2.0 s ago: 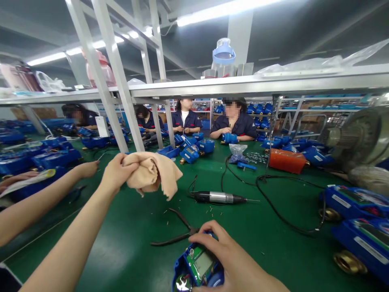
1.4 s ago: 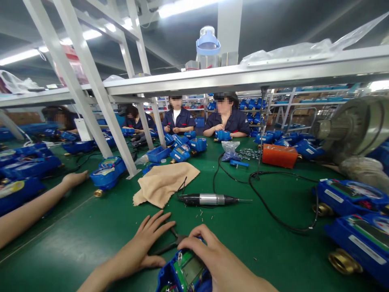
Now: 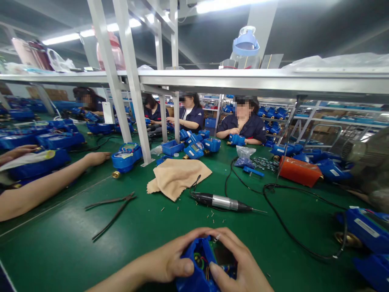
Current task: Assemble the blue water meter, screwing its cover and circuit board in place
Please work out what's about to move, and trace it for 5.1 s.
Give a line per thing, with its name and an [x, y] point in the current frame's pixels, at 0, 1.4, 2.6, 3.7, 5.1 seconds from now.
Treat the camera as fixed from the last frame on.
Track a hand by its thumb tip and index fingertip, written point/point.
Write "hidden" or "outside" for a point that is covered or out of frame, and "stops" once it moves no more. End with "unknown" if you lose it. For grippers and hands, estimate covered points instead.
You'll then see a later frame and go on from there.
blue water meter: [204, 266] [194, 264] [180, 253] [177, 280] [185, 281]
left hand: [191, 270]/[216, 233] [172, 271]/[201, 213] [167, 285]/[200, 216] outside/[199, 217] [174, 278]/[199, 213]
right hand: [213, 265]/[204, 235] [183, 255]/[188, 225] [177, 265]/[179, 228] outside/[177, 243] [183, 260]/[185, 230]

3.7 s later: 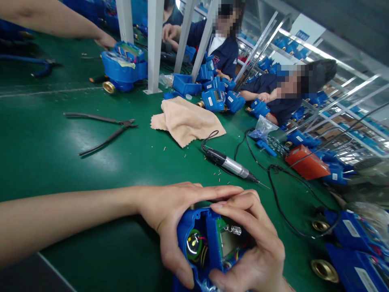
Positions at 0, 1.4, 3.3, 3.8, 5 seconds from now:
blue water meter: [210, 251] [213, 246] [181, 265] [184, 275] [175, 241]
left hand: [182, 279]/[240, 185] [199, 240]/[228, 176] [180, 254]/[229, 230] [178, 259]/[234, 227] [164, 282]/[172, 245]
right hand: [204, 267]/[214, 209] [215, 227]/[215, 191] outside/[215, 206] outside/[215, 206] outside/[221, 236]

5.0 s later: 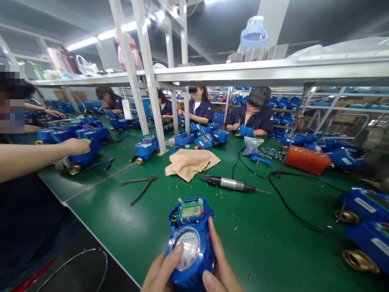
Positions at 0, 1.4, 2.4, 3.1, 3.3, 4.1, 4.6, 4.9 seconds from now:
blue water meter: [190, 241] [162, 157] [162, 160] stops
black and silver electric screwdriver: [231, 184] [231, 184] [231, 184] [227, 184] [240, 183] [263, 184] stops
small loose screws: [231, 213] [231, 213] [231, 213] [231, 213] [223, 193] [219, 191] stops
left hand: [179, 239]/[185, 235] [181, 172]/[178, 164] [212, 200]/[210, 184] [275, 255]/[273, 248] [250, 212]/[250, 211] [215, 204]/[210, 181] [250, 180]/[247, 173] [252, 176]/[252, 177]

